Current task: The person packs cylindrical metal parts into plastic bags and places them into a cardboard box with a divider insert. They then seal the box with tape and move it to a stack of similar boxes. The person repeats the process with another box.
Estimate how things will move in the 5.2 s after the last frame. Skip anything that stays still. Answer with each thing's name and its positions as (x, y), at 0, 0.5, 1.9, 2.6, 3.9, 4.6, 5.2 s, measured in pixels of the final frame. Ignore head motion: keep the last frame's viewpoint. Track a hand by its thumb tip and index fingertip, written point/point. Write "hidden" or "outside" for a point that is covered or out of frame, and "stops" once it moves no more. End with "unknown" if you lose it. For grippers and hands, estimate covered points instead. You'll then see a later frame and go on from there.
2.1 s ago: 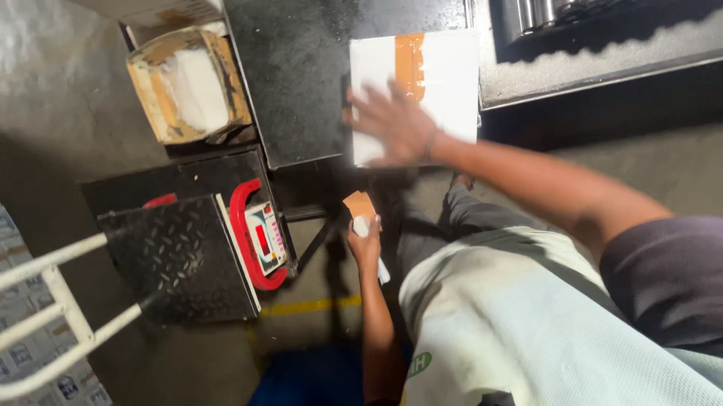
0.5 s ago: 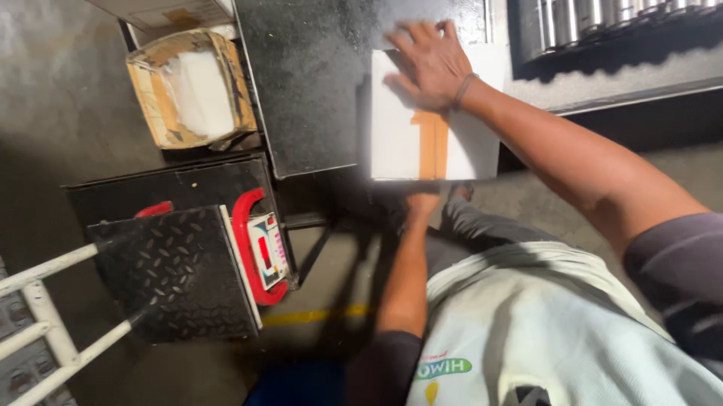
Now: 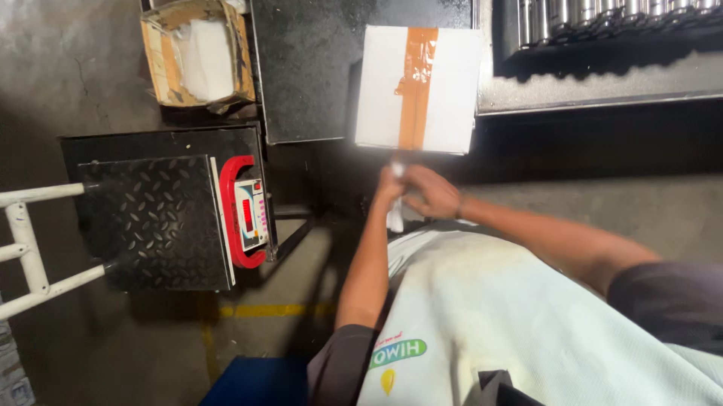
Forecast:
taped white carton: (417, 89) (417, 89) (290, 168) (175, 199) (516, 274) outside outside
roll of brown tape: hidden (400, 181) hidden (205, 108) stops
white bundle of plastic bags: (395, 201) (347, 193) hidden (251, 274) (583, 254) outside outside
left hand: (420, 162)/(415, 163) (360, 192)/(356, 184) (297, 237)/(306, 239) (238, 264)/(248, 262) (572, 261)/(556, 254) outside outside
right hand: (398, 187)/(398, 161) (384, 170)/(391, 168) (272, 87)/(277, 101) (173, 138)/(178, 140) (494, 333)/(500, 329) outside outside

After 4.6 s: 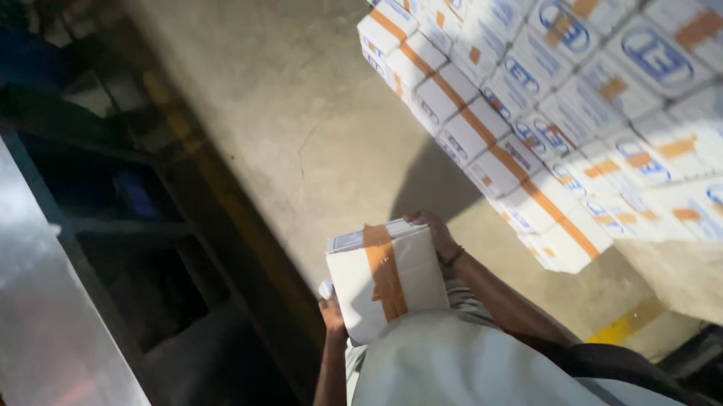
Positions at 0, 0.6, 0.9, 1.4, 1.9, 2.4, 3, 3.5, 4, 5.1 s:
taped white carton: (386, 276) (324, 108) (289, 45) (351, 9) (357, 23) (357, 23) hidden hidden hidden hidden
white bundle of plastic bags: (325, 291) (276, 137) (250, 77) (338, 17) (341, 92) (501, 226) (508, 360) outside outside outside
left hand: (337, 280)/(344, 280) (282, 126)/(293, 131) (255, 66)/(265, 77) (336, 2)/(339, 8) (343, 80)/(347, 89) (470, 214)/(474, 215) (485, 366)/(492, 353) outside outside outside
right hand: (414, 216)/(405, 217) (336, 37)/(329, 46) outside (361, 6)/outside (331, 25)/(334, 33) (354, 104)/(359, 105) (323, 334)/(326, 324) outside outside outside

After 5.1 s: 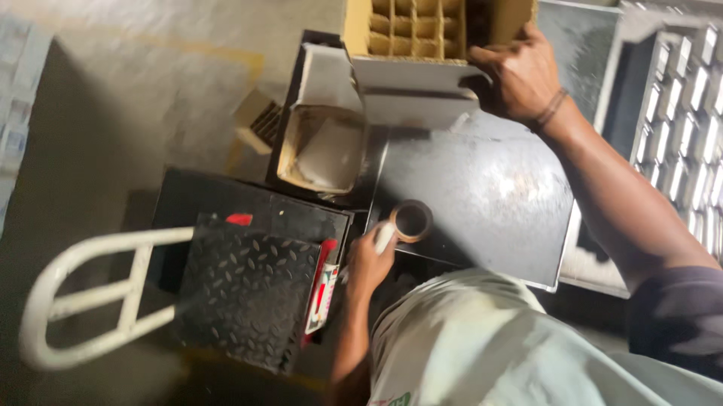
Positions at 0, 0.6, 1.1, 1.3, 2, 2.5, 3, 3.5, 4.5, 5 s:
white bundle of plastic bags: (383, 238) (428, 223) (441, 165) (468, 198) (416, 226) (513, 262) (554, 266) (499, 177) (524, 167) (459, 201)
open carton with divider: (435, 45) (504, 105) (529, 206) (537, 237) (515, 248) (641, 248) (603, 293) (584, 279) (586, 275) (539, 227)
left hand: (396, 236)/(390, 226) (452, 217)/(449, 210) (459, 153)/(457, 143) (481, 193)/(475, 186) (427, 225)/(415, 219) (498, 271)/(488, 267) (557, 278)/(533, 252) (526, 182)/(537, 185) (547, 181)/(563, 189) (472, 186)/(462, 193)
right hand: (461, 86)/(479, 74) (543, 159)/(560, 132) unknown

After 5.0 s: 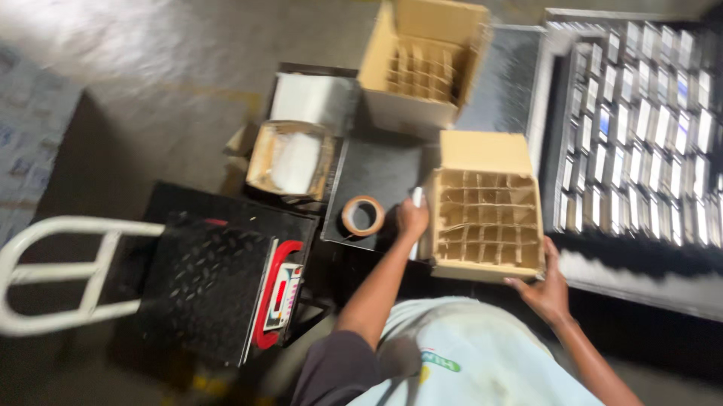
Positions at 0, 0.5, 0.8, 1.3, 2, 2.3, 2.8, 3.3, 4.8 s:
white bundle of plastic bags: (417, 203) (449, 256) (451, 253) (489, 241) (456, 230) (474, 236) (462, 250) (476, 277) (485, 265)
clear plastic bag: hidden hidden (500, 246) (495, 266) (455, 237) (485, 240) (470, 290) (497, 262) hidden
shiny metal cylinder: hidden hidden hidden hidden hidden (559, 221) (486, 276) (496, 264) hidden
left hand: (427, 188)/(420, 196) (457, 238)/(465, 233) (466, 234)/(475, 238) (500, 246)/(495, 245) (471, 236)/(464, 233) (493, 238)/(485, 240) (491, 254)/(488, 262) (500, 272)/(501, 277) (509, 254)/(503, 248)
right hand: (506, 284)/(544, 240) (496, 268)/(505, 254) (525, 231)/(520, 242) (547, 257)/(550, 237) (574, 238)/(599, 235) (576, 234)/(568, 245) (504, 265)/(501, 245) (511, 253)/(506, 241) (523, 265)/(528, 232)

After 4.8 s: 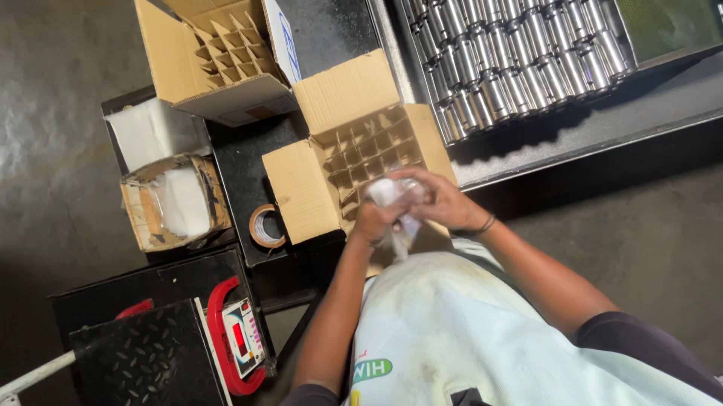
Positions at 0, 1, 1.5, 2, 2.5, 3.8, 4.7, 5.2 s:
white bundle of plastic bags: (391, 212) (373, 218) (334, 200) (328, 188) (326, 187) (334, 218) (387, 201) (376, 182)
open carton with divider: (367, 164) (367, 164) (373, 163) (372, 160) (372, 162) (373, 150) stops
clear plastic bag: (408, 203) (404, 212) (388, 184) (387, 177) (388, 168) stops
shiny metal cylinder: hidden (412, 223) (388, 187) (386, 175) (388, 168) stops
clear plastic bag: hidden hidden hidden hidden hidden hidden (404, 188) (397, 163)
left hand: (405, 192)/(399, 188) (382, 188)/(387, 191) (349, 197)/(340, 184) (338, 179)/(332, 177) (337, 179)/(329, 176) (341, 188)/(337, 184) (405, 180)/(398, 179) (392, 174)/(383, 168)
right hand: (415, 201)/(405, 168) (419, 198)/(406, 193) (395, 156)/(392, 146) (401, 175)/(407, 163) (369, 136)/(379, 110) (421, 196)/(430, 179) (421, 191)/(411, 158) (472, 125)/(486, 134)

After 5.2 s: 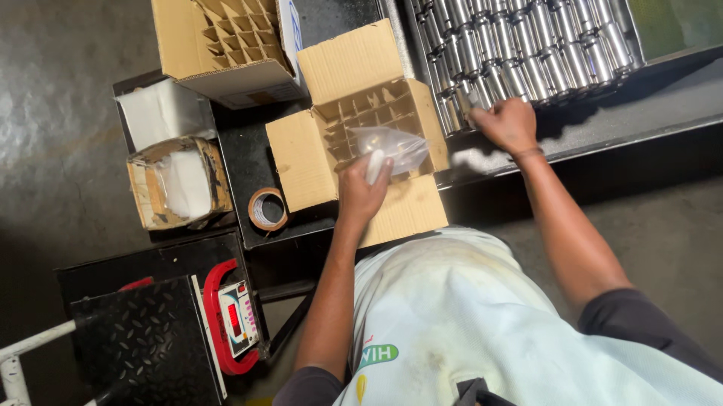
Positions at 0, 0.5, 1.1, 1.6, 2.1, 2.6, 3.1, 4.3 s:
white bundle of plastic bags: (375, 168) (389, 194) (352, 230) (366, 201) (395, 169) (400, 165) (391, 155) (345, 232)
clear plastic bag: (395, 149) (422, 197) (365, 159) (360, 163) (360, 163) (360, 163) (360, 163) hidden
shiny metal cylinder: (465, 108) (424, 197) (368, 162) (360, 163) (360, 163) (360, 163) (360, 163) hidden
clear plastic bag: hidden hidden hidden hidden (418, 167) (427, 153) (413, 127) (366, 144)
shiny metal cylinder: hidden hidden hidden hidden (531, 77) (538, 69) (451, 153) (359, 143)
left hand: (390, 160)/(382, 154) (402, 172)/(409, 168) (348, 202)/(346, 202) (354, 183)/(362, 174) (408, 170)/(404, 167) (416, 162)/(406, 167) (406, 153)/(404, 152) (340, 205)/(341, 204)
right hand: (475, 117)/(489, 127) (418, 174)/(404, 167) (375, 169)/(372, 153) (374, 182)/(371, 171) (427, 171)/(423, 138) (514, 102)/(544, 87) (478, 142)/(466, 151) (355, 142)/(357, 133)

